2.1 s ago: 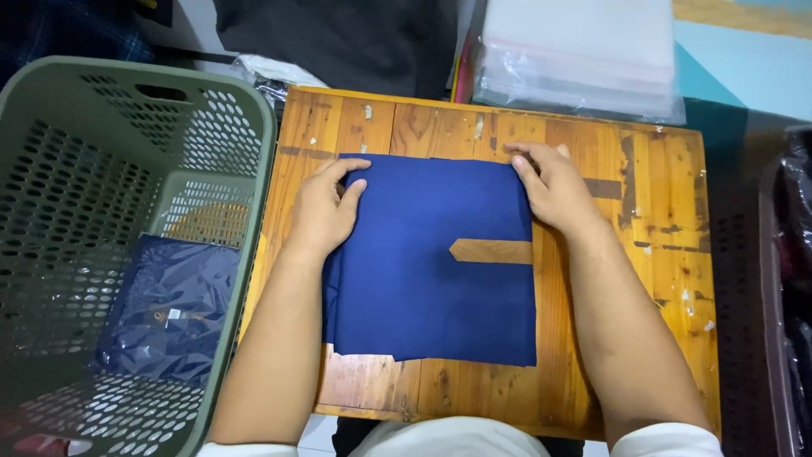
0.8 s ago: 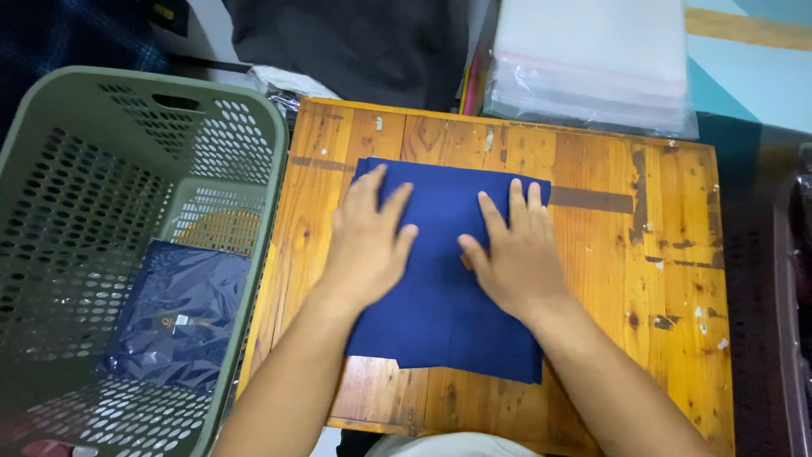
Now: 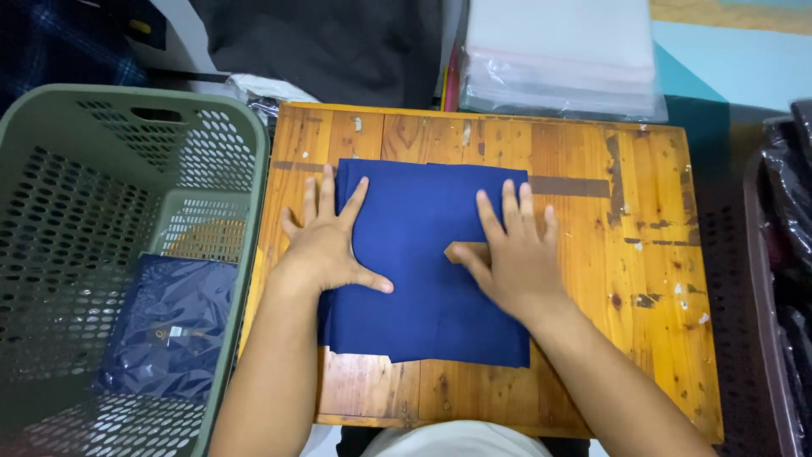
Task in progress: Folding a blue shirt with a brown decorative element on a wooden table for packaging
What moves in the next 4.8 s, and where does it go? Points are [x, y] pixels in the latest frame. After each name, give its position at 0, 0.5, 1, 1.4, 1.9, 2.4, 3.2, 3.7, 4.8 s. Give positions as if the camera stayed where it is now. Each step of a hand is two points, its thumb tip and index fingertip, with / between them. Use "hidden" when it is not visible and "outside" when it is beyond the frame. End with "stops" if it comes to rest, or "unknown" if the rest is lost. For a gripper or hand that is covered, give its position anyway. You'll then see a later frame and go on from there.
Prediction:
blue shirt with brown trim: [429, 263] [427, 263] [428, 266] [441, 270] [468, 267] [481, 263] [490, 247] [489, 247] [479, 246]
left hand: [394, 300]/[362, 183] [416, 271]/[399, 213] [358, 275]/[317, 230] [379, 268]/[343, 213] [393, 255]/[346, 179] [414, 246]/[417, 229] [370, 276]/[372, 270] [406, 284]/[398, 279] [398, 179]/[381, 179]
right hand: [455, 248]/[484, 192] [441, 341]/[458, 260] [365, 390]/[373, 296] [419, 339]/[401, 277] [536, 265]/[535, 257] [573, 222]/[573, 201] [557, 315]/[607, 275] [550, 341]/[574, 286] [575, 198]/[586, 208]

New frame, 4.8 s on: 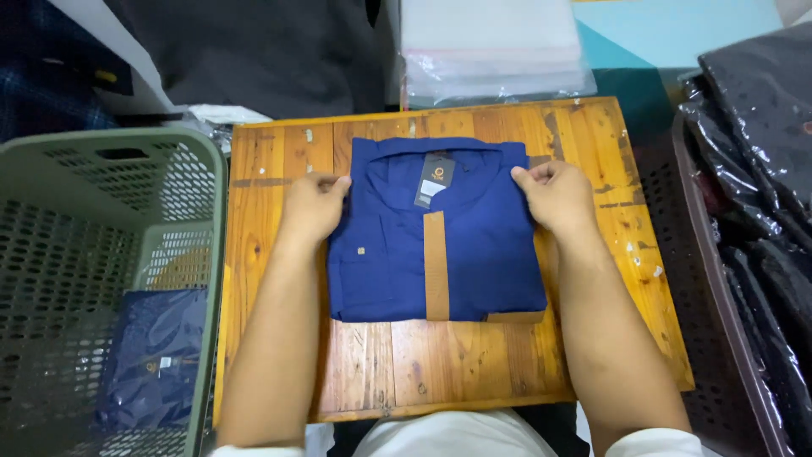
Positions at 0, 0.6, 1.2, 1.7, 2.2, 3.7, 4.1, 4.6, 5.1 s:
left hand: [350, 179]/[336, 182] [362, 163]/[359, 161] [352, 166]/[355, 171] [353, 165]/[356, 166] [347, 189]/[356, 175] [364, 234]/[357, 213] [394, 209]/[397, 208] [368, 274]/[342, 232] [368, 284]/[363, 283]
right hand: [516, 171]/[530, 179] [515, 156]/[527, 162] [519, 176]/[528, 179] [538, 181]/[541, 191] [522, 196]/[532, 197] [438, 331]/[431, 293] [413, 347]/[425, 282] [426, 338]/[424, 289] [417, 343]/[415, 342]

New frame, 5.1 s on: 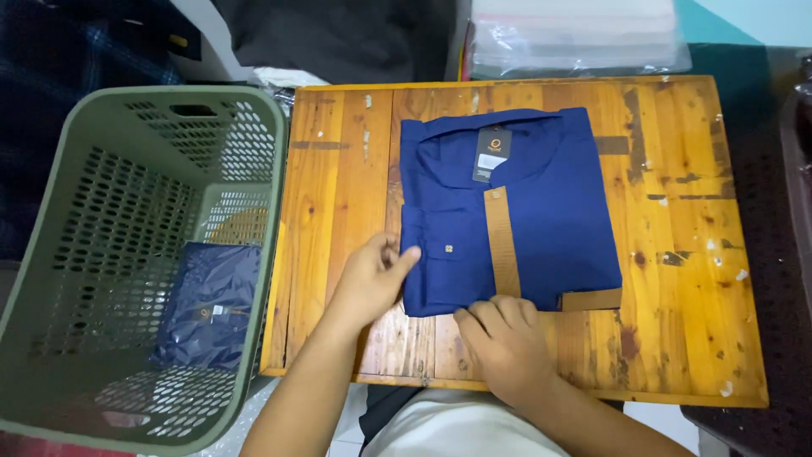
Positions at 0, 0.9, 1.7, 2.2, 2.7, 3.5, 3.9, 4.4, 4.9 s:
left hand: [420, 253]/[413, 253] [406, 212]/[410, 221] [471, 303]/[463, 245] [491, 287]/[486, 253] [497, 272]/[468, 208] [501, 298]/[482, 203] [525, 300]/[513, 194] [517, 240]/[508, 192] [512, 242]/[518, 205]
right hand: [465, 318]/[463, 317] [424, 328]/[422, 323] [500, 276]/[505, 216] [497, 263]/[495, 211] [494, 274]/[510, 205] [494, 264]/[509, 208] [495, 260]/[510, 212] [527, 157]/[535, 146] [482, 75]/[500, 63]

